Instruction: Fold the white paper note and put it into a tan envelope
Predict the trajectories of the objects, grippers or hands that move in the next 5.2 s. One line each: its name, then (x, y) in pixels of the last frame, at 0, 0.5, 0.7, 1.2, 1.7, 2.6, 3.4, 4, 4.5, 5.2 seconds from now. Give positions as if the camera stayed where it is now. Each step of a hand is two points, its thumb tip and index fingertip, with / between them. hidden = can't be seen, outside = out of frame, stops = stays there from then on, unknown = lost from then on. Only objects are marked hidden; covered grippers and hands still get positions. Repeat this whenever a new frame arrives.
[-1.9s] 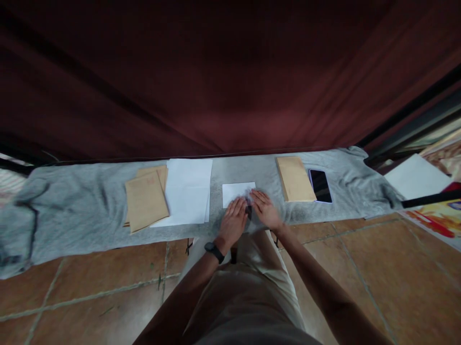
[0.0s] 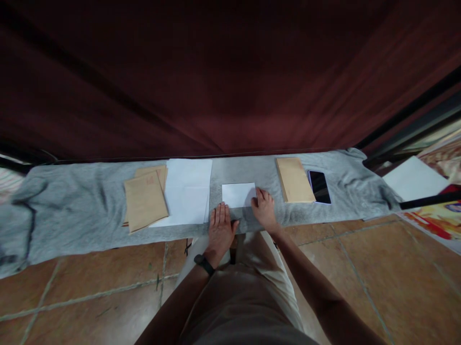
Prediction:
folded white paper note: (239, 196) (243, 194) (245, 193) (246, 186) (241, 198) stops
left hand: (236, 222)/(228, 207) (239, 219)/(232, 202) (249, 212)/(245, 191) (238, 193)/(237, 190) (235, 204)/(233, 201) (237, 207)/(234, 203) (241, 227)/(238, 211) (241, 228)/(236, 214) (239, 230)/(237, 215) (250, 229)/(248, 213)

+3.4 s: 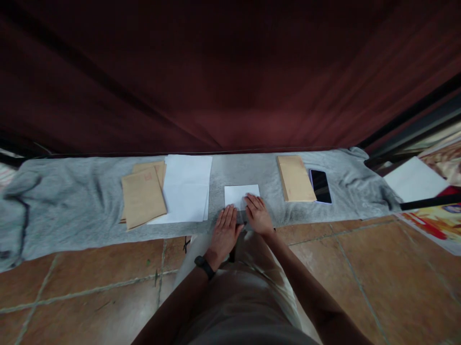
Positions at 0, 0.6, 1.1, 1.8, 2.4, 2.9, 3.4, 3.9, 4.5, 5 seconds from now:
left hand: (241, 225)/(238, 209) (241, 227)/(236, 212) (239, 228)/(237, 212) (250, 227)/(249, 211) (249, 229)/(247, 211) (244, 230)/(243, 212) (242, 227)/(240, 211) (240, 227)/(236, 210) unknown
right hand: (247, 208)/(243, 198) (229, 204)/(225, 196) (233, 213)/(230, 202) (253, 220)/(250, 207) (256, 221)/(252, 207) (262, 221)/(260, 207) (243, 220)/(240, 206) (251, 218)/(249, 205) (258, 199)/(260, 193) (262, 194)/(259, 197)

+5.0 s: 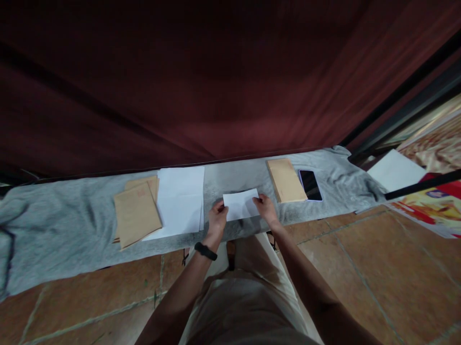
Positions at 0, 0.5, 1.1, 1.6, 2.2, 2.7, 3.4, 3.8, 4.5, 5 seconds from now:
left hand: (227, 208)/(227, 202) (229, 205)/(228, 203) (229, 205)/(228, 203) (231, 205)/(232, 201) (239, 212)/(233, 199) (240, 212)/(233, 198) (232, 215)/(230, 202) (230, 216)/(229, 204) (239, 229)/(237, 215) (240, 229)/(237, 216)
right hand: (255, 199)/(253, 202) (258, 197)/(257, 194) (253, 200)/(252, 192) (246, 209)/(244, 199) (245, 208)/(244, 199) (254, 204)/(255, 193) (249, 208)/(247, 197) (258, 207)/(256, 196) (238, 221)/(232, 210) (229, 208)/(226, 199)

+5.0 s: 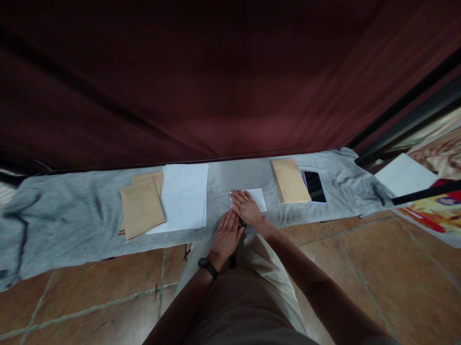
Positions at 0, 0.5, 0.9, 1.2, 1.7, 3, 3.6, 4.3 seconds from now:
left hand: (242, 228)/(239, 215) (242, 227)/(239, 214) (242, 228)/(240, 214) (242, 228)/(240, 213) (241, 226)/(239, 212) (235, 202)/(233, 194) (237, 204)/(232, 195) unknown
right hand: (232, 206)/(229, 197) (242, 215)/(240, 203) (255, 216)/(257, 201) (257, 217)/(259, 201) (254, 221)/(254, 206) (248, 217)/(248, 200) (260, 203)/(255, 201) (250, 212)/(248, 200)

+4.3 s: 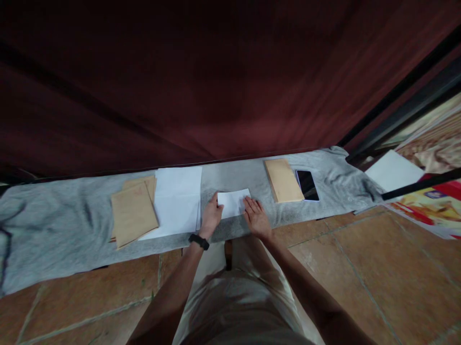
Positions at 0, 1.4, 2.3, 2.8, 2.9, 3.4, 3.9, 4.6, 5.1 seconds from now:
right hand: (245, 213)/(243, 201) (243, 206)/(242, 195) (250, 201)/(249, 191) (241, 206)/(239, 196) (241, 206)/(239, 196) (246, 204)/(245, 194) (237, 200)/(236, 191) stops

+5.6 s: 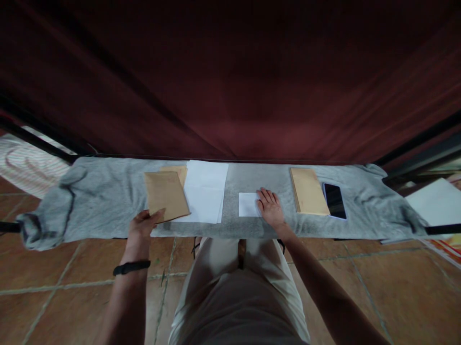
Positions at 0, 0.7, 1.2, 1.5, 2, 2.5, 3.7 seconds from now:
tan envelope: (182, 195) (206, 196) (211, 197) (218, 198) (225, 203) (227, 208) (217, 209)
right hand: (259, 202)/(258, 192) (259, 202)/(258, 192) (256, 205)/(254, 196) (246, 207)/(243, 205) (244, 210)/(242, 209) (249, 213)/(245, 210) (263, 208)/(259, 207)

